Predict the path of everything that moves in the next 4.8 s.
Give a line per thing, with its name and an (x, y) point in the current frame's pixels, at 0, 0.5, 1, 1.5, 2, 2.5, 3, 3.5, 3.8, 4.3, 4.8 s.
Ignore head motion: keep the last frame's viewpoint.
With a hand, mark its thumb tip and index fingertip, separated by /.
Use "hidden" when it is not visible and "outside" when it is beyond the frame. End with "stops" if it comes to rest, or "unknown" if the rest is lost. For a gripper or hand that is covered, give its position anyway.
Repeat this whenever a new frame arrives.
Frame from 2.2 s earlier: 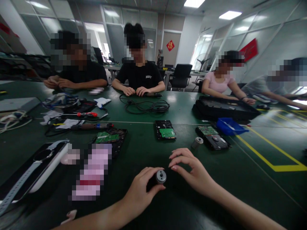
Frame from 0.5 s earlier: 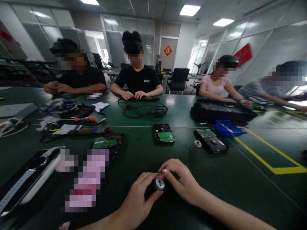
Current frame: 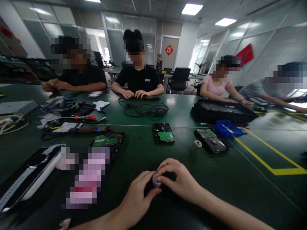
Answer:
left hand: (160, 188)/(163, 179) (159, 188)/(162, 175) (159, 187)/(162, 175) (158, 188)/(163, 178) (159, 187)/(163, 177) (160, 188)/(163, 177) (158, 188)/(161, 176) (153, 199)/(163, 175) (156, 190)/(162, 177) (158, 180)/(161, 179) (160, 177)/(159, 178)
right hand: (157, 179)/(155, 179) (194, 174)/(192, 175) (200, 184)/(197, 172) (158, 180)/(157, 170) (154, 182)/(155, 168) (154, 180)/(160, 179) (156, 187)/(153, 173) (154, 192)/(153, 165) (155, 190)/(154, 168) (152, 193)/(157, 182) (151, 196)/(162, 185)

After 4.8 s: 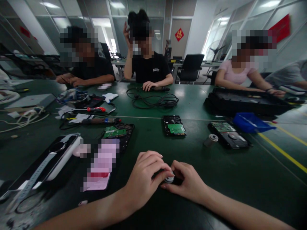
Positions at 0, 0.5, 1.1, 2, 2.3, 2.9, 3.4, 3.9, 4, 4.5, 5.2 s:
left hand: (172, 171)/(171, 172) (136, 177)/(140, 176) (141, 176)/(146, 172) (167, 184)/(163, 158) (166, 185)/(164, 161) (167, 184)/(164, 163) (168, 185)/(165, 162) (169, 185)/(165, 163) (169, 185)/(165, 163) (168, 184)/(166, 164) (168, 184)/(168, 169)
right hand: (162, 188)/(172, 178) (162, 187)/(172, 177) (162, 186)/(170, 176) (176, 189)/(165, 169) (172, 183)/(163, 171) (173, 179)/(170, 173) (166, 175)/(164, 175) (205, 181)/(203, 179) (206, 181)/(203, 177) (200, 175)/(198, 171) (170, 177)/(170, 174)

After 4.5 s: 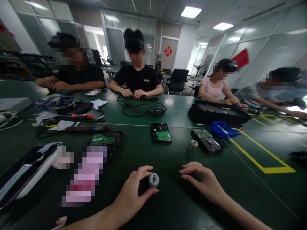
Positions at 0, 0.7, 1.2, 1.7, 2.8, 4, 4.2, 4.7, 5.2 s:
left hand: (154, 189)/(153, 169) (154, 189)/(155, 174) stops
right hand: (182, 177)/(181, 173) (156, 180)/(155, 178) (154, 181)/(154, 175) (165, 172)/(169, 169) (182, 182)/(179, 182) (156, 177)/(154, 176) (156, 178)/(152, 176) (155, 176)/(153, 174) (156, 177)/(150, 179)

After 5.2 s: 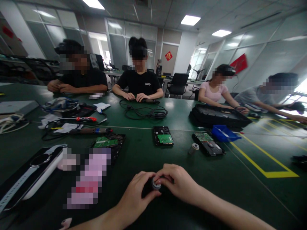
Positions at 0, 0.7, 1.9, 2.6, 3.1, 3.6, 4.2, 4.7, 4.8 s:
right hand: (159, 180)/(153, 182) (153, 182)/(157, 182) (186, 192)/(183, 186) (157, 179)/(153, 179) (154, 180)/(151, 180) (156, 184)/(156, 181) (160, 179)/(157, 179) (192, 193)/(188, 189) (192, 194)/(188, 189)

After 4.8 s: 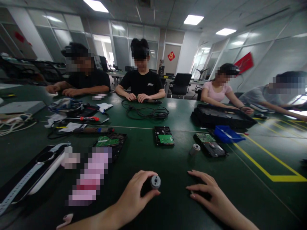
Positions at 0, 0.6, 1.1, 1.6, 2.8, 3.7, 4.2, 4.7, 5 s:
left hand: (158, 191)/(158, 178) (158, 191)/(157, 177) (157, 191)/(157, 177) (157, 190)/(158, 177) (156, 194)/(157, 172) (149, 185)/(155, 174) (156, 183)/(158, 171) (146, 173)/(148, 166) (124, 181)/(134, 176)
right hand: (192, 195)/(188, 190) (157, 181)/(152, 179) (157, 179)/(155, 181) (155, 182)/(154, 180) (173, 183)/(169, 181) (155, 194)/(154, 177) stops

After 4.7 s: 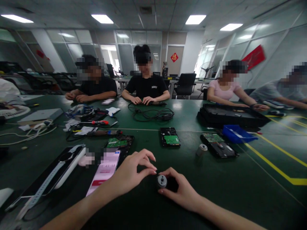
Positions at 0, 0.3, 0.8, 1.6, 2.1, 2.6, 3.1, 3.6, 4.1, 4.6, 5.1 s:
left hand: (153, 172)/(155, 165) (133, 179)/(142, 175) (128, 183)/(138, 178) (159, 180)/(167, 180) (158, 182)/(170, 176) (159, 181)/(166, 176) (159, 177)/(163, 176) (162, 180)/(166, 175) (160, 171)/(155, 169) (130, 175)/(144, 167) (125, 176)/(141, 168)

